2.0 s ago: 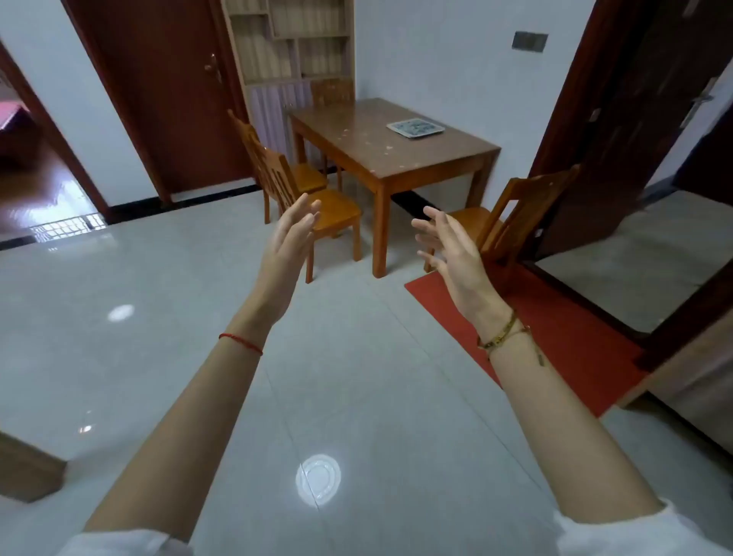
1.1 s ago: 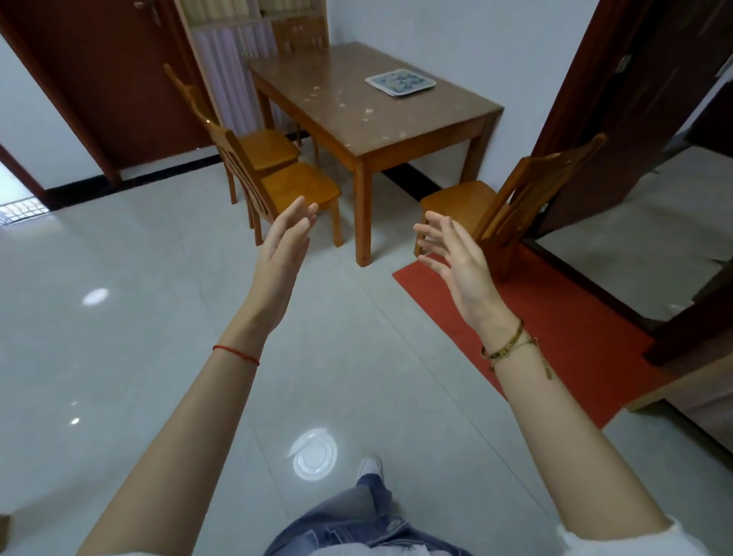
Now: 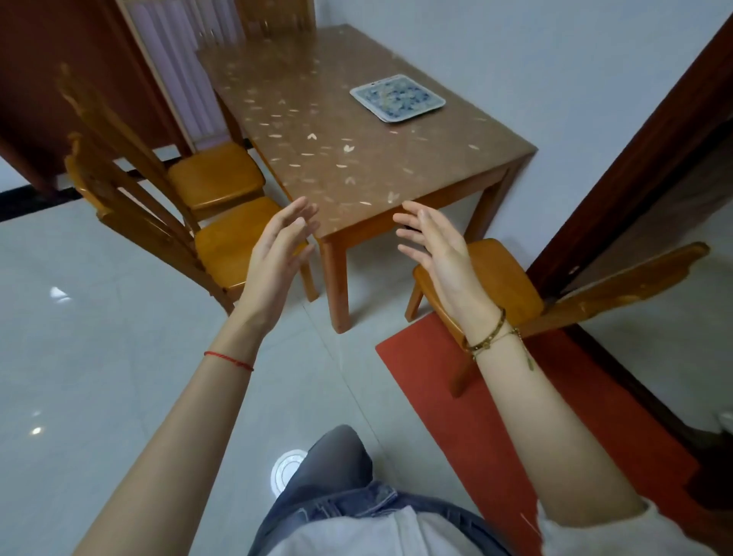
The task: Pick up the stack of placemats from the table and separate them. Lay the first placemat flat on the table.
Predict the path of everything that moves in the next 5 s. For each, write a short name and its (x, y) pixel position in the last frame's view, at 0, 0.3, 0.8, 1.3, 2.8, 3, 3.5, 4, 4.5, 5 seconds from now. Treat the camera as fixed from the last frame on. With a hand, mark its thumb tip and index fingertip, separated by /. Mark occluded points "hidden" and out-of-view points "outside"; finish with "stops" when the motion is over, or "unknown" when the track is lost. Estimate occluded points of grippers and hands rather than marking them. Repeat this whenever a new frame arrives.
blue floral placemat: (397, 97) (397, 97) (397, 97) (397, 97) (398, 100) (397, 99) (401, 99) (422, 124) (430, 154) (419, 160)
left hand: (303, 212)/(309, 194) (319, 140)/(322, 130) (353, 67)/(356, 65) (386, 49)/(388, 47) (383, 92)/(384, 101) (386, 93)/(387, 98) (378, 105)/(376, 103) (397, 130)/(393, 125) (407, 160)/(403, 155) (397, 166)/(393, 162)
right hand: (421, 213)/(404, 204) (413, 151)/(400, 150) (418, 87)/(409, 89) (439, 52)/(430, 57) (427, 95)/(430, 96) (428, 94)/(433, 95) (440, 84)/(442, 85) (464, 107)/(466, 106) (473, 137)/(473, 137) (461, 141)/(462, 142)

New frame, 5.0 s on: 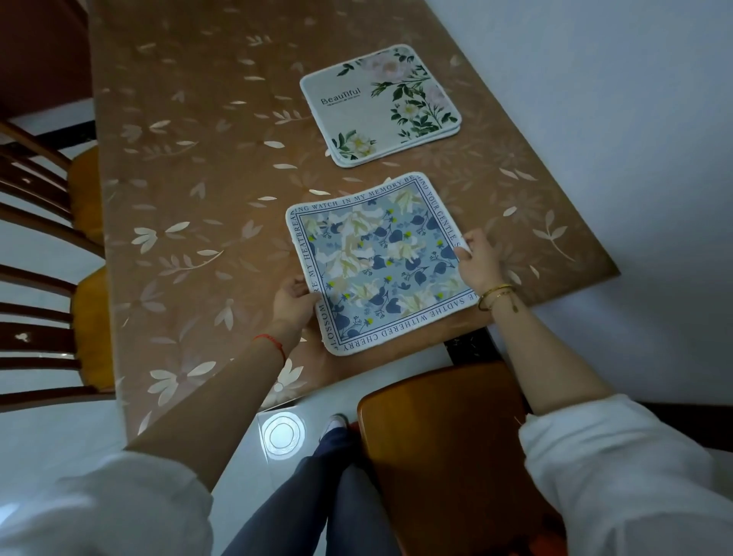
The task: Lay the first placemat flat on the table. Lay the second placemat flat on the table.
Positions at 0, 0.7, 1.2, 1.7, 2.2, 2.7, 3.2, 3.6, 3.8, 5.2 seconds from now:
white rose placemat without border: (379, 102) (379, 102) (379, 102) (379, 102) (379, 102) (379, 102) (384, 138) (386, 152) (386, 155) (291, 237)
left hand: (317, 298)/(312, 287) (319, 301)/(308, 290) (317, 300)/(306, 290) (283, 293)/(285, 282) (186, 222)/(192, 211) (240, 104)/(246, 97) (315, 94)/(308, 94) (333, 111)/(317, 109) (330, 112)/(318, 109) (89, 188)/(99, 168)
right hand: (460, 248)/(464, 245) (466, 268)/(466, 258) (467, 268)/(470, 258) (429, 253)/(428, 255) (318, 218)/(319, 220) (363, 115)/(372, 119) (424, 78)/(434, 78) (430, 89)/(437, 95) (432, 88)/(441, 97) (263, 245)/(273, 245)

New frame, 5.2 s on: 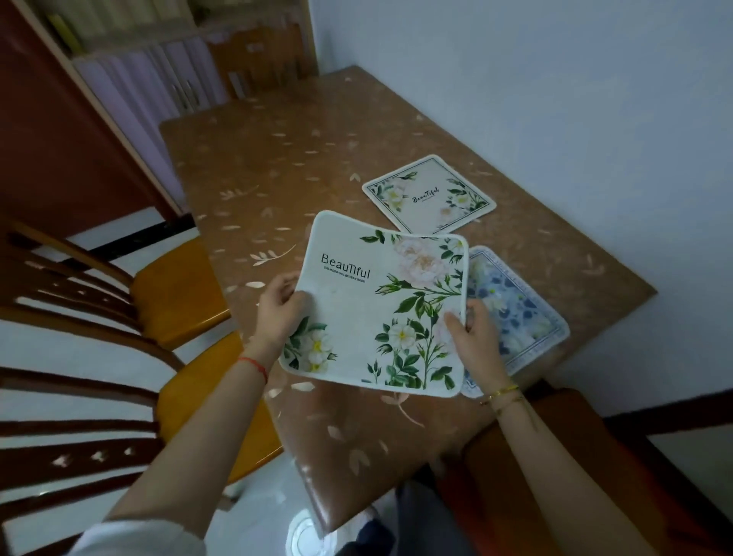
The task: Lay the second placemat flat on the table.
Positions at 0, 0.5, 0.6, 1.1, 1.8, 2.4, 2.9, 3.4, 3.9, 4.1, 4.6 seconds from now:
white rose placemat without border: (378, 310) (359, 390) (349, 407) (288, 427) (279, 322) (307, 300) (308, 306) stops
left hand: (308, 292)/(306, 277) (263, 381)/(263, 360) (248, 402)/(248, 381) (167, 418)/(172, 393) (209, 274)/(220, 261) (264, 252)/(275, 242) (268, 259)/(283, 249) (268, 265)/(277, 255) stops
right hand: (446, 312)/(450, 311) (441, 428)/(450, 425) (436, 451)/(447, 447) (360, 487)/(374, 480) (310, 376)/(320, 375) (324, 341)/(333, 345) (319, 352)/(330, 351) (323, 353)/(328, 363) (322, 356)/(323, 368) stops

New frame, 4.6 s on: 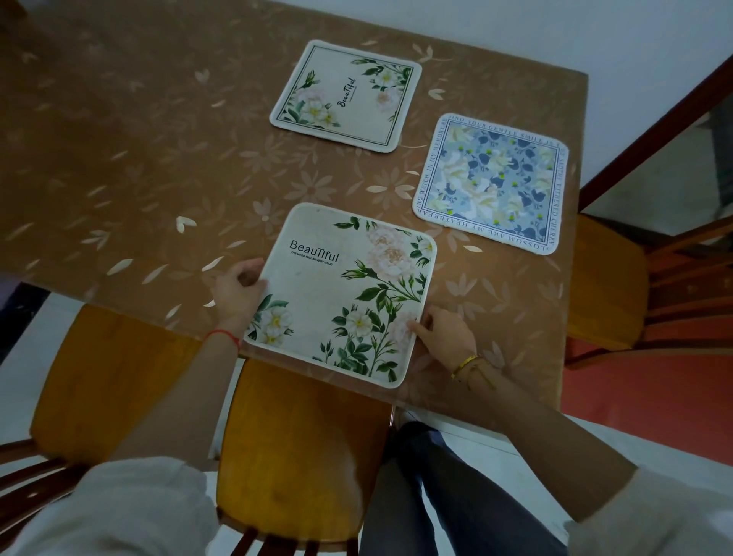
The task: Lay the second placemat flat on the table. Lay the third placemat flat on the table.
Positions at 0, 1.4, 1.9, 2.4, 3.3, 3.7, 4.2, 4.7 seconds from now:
white floral placemat with dark border: (346, 95) (346, 95) (346, 95) (346, 95) (350, 101) (352, 98) (368, 107) (437, 199)
left hand: (264, 285)/(261, 264) (327, 299)/(315, 278) (423, 169)/(400, 163) (404, 116)/(373, 121) (355, 108)/(342, 117) (353, 111)/(340, 109) (353, 123)/(338, 109) (435, 269)/(417, 243)
right hand: (411, 320)/(426, 330) (459, 263)/(454, 270) (515, 119)/(506, 131) (476, 47)/(468, 59) (387, 50)/(386, 54) (390, 48)/(393, 54) (420, 67)/(422, 71) (527, 144)/(517, 144)

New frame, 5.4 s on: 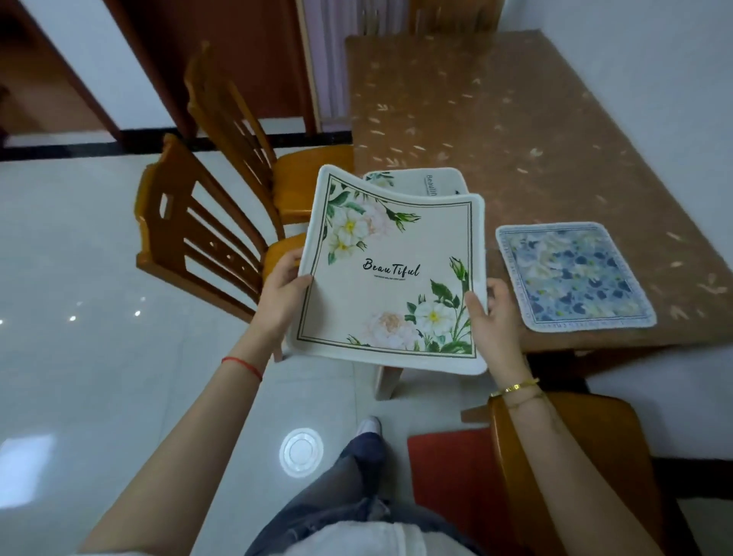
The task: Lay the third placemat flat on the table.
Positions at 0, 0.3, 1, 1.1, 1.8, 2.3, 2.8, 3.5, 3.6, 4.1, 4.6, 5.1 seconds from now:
white floral placemat with dark border: (391, 272) (312, 319) (3, 315) outside outside (38, 46) outside outside outside outside outside outside
left hand: (308, 277)/(316, 254) (213, 358)/(218, 328) outside outside outside outside outside outside outside outside outside outside
right hand: (468, 293)/(473, 287) (394, 326)/(397, 319) (94, 294)/(98, 287) (64, 280)/(67, 274) (16, 124)/(29, 121) (67, 49)/(68, 47) (114, 8)/(116, 7) outside outside outside outside outside

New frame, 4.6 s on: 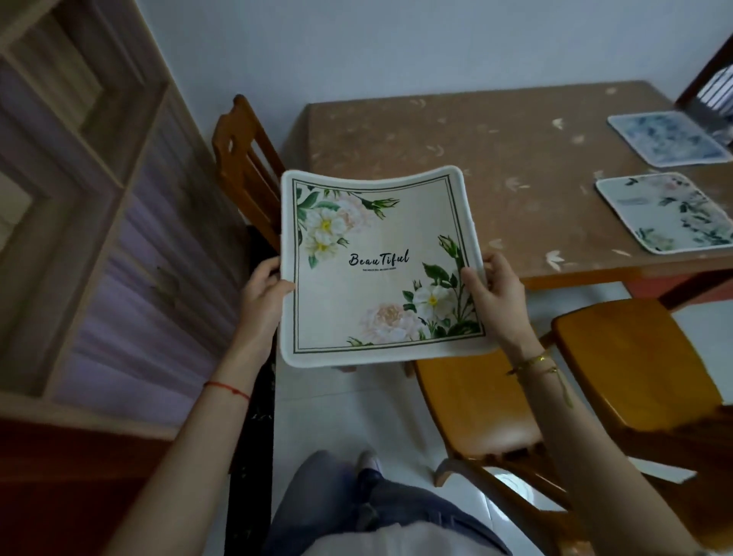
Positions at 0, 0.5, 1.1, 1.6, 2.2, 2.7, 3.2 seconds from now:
white floral placemat with dark border: (379, 266) (430, 200) (483, 188) (478, 203) (476, 213) stops
left hand: (296, 286)/(297, 261) (361, 202)/(366, 188) (432, 201)/(429, 190) (436, 214)/(433, 202) (430, 228)/(418, 221) (430, 240)/(423, 228) (429, 244)/(423, 229)
right hand: (464, 269)/(469, 268) (498, 210)/(504, 210) (540, 191)/(543, 190) (526, 204)/(529, 202) (528, 213)/(530, 217) (529, 228)/(528, 225) (530, 227)/(528, 223)

